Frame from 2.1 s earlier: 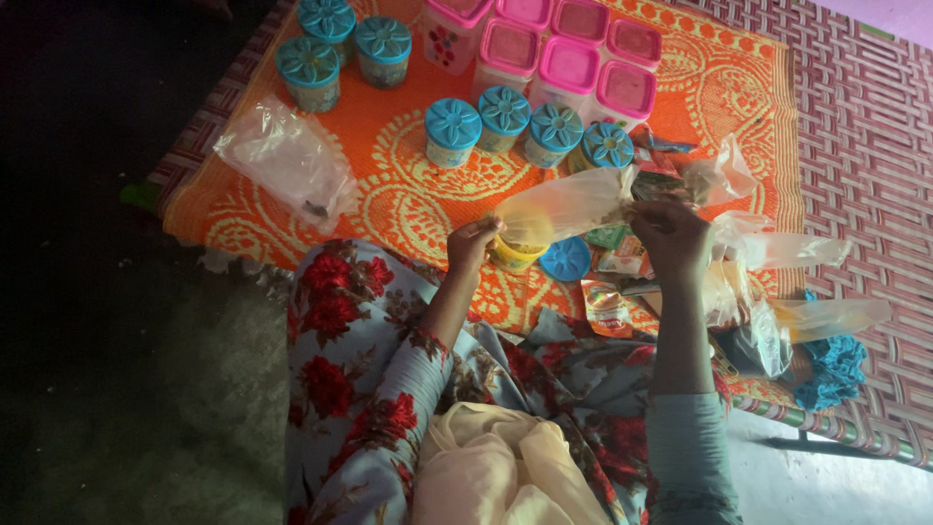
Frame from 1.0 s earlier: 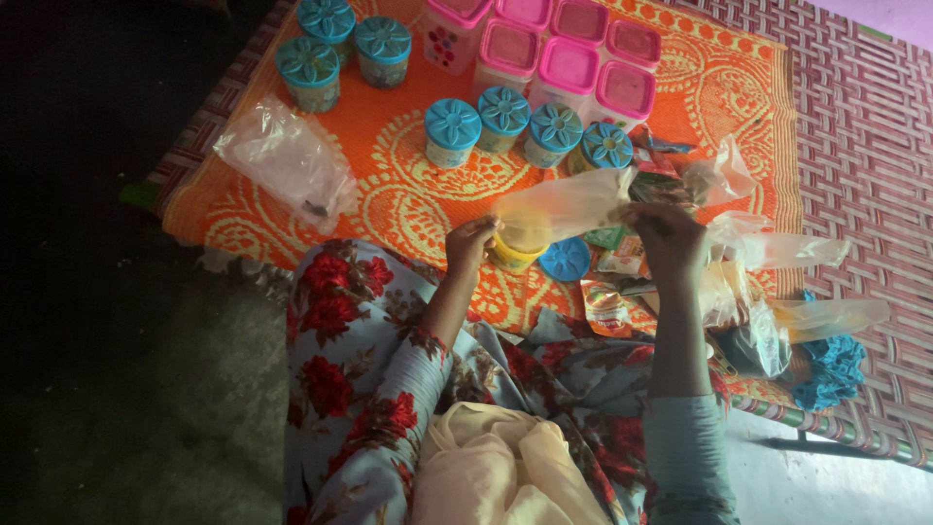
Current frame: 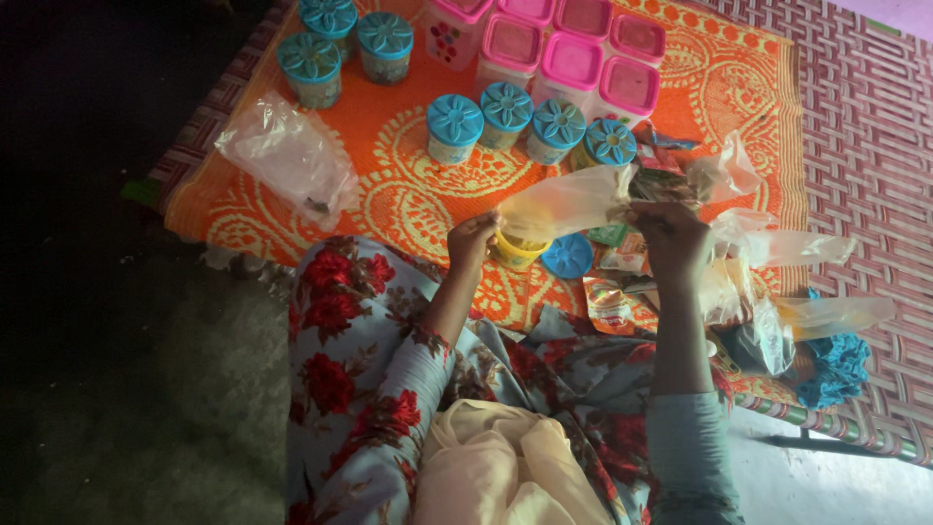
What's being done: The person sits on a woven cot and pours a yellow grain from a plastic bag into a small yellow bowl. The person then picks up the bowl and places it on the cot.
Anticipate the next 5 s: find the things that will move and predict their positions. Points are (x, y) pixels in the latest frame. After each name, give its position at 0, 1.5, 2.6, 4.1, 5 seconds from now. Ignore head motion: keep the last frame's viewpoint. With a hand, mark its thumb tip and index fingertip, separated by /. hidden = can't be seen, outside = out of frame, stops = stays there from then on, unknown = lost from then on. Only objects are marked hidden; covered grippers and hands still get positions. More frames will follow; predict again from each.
clear plastic bag: (566, 203) (563, 228) (572, 245) (555, 197) (521, 170)
left hand: (497, 219)/(496, 216) (590, 243)/(581, 241) (551, 244)/(554, 241) (561, 238)/(567, 237) (523, 208)/(524, 206)
right hand: (640, 220)/(641, 206) (625, 280)/(621, 270) (605, 267)/(597, 260) (574, 244)/(578, 232) (549, 218)/(554, 208)

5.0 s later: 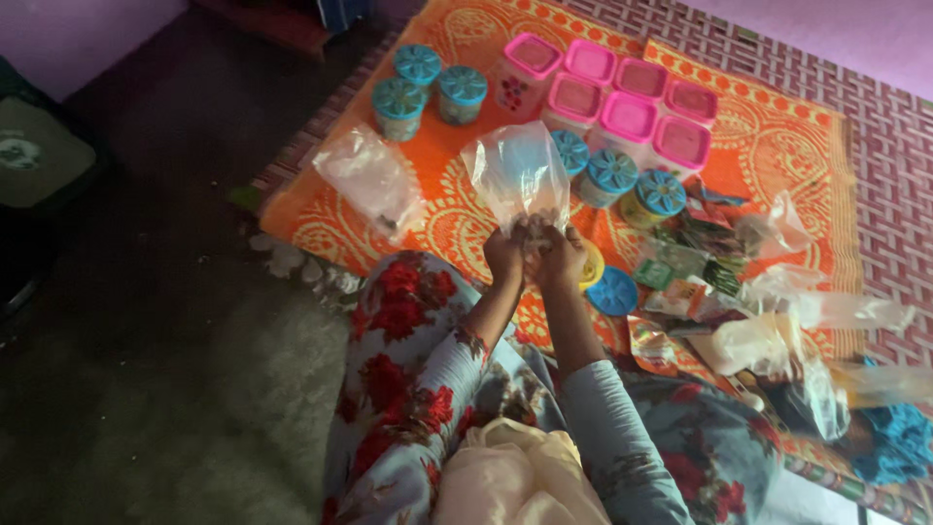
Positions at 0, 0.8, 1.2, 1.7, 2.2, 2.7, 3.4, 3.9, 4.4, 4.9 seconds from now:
clear plastic bag: (520, 182) (513, 173) (474, 188) (481, 210) (469, 204) (453, 210) (436, 213) (440, 204) (438, 192) (334, 180)
left hand: (523, 219)/(524, 217) (515, 205)/(513, 207) (479, 209)/(482, 207) (472, 222)/(453, 195) (507, 228)/(502, 203) (484, 207)/(461, 159) (464, 183)/(436, 139) (486, 187)/(465, 151) (481, 189)/(466, 160) (485, 199)/(472, 160)
right hand: (549, 228)/(554, 218) (544, 219)/(546, 212) (516, 233)/(522, 220) (502, 250)/(517, 221) (468, 266)/(497, 217) (441, 277)/(477, 222) (445, 283)/(449, 242) (460, 260)/(465, 234) (476, 235)/(485, 203) (489, 224)/(506, 191)

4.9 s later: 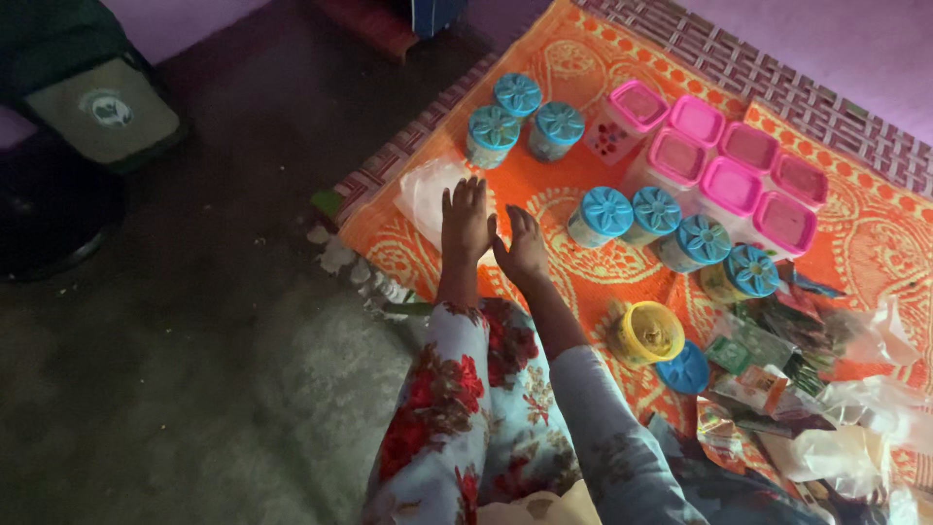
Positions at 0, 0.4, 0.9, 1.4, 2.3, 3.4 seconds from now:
small yellow bowl: (650, 332) (650, 332) (650, 332) (650, 332) (557, 237) (556, 237)
left hand: (492, 215)/(479, 178) (512, 206)/(497, 180) (507, 211)/(504, 190) (528, 239)/(511, 217) (535, 250)/(530, 237) (511, 250)/(522, 238)
right hand: (497, 238)/(511, 207) (517, 224)/(531, 198) (514, 228)/(528, 199) (534, 242)/(559, 217) (590, 253)/(573, 239) (579, 258)/(561, 247)

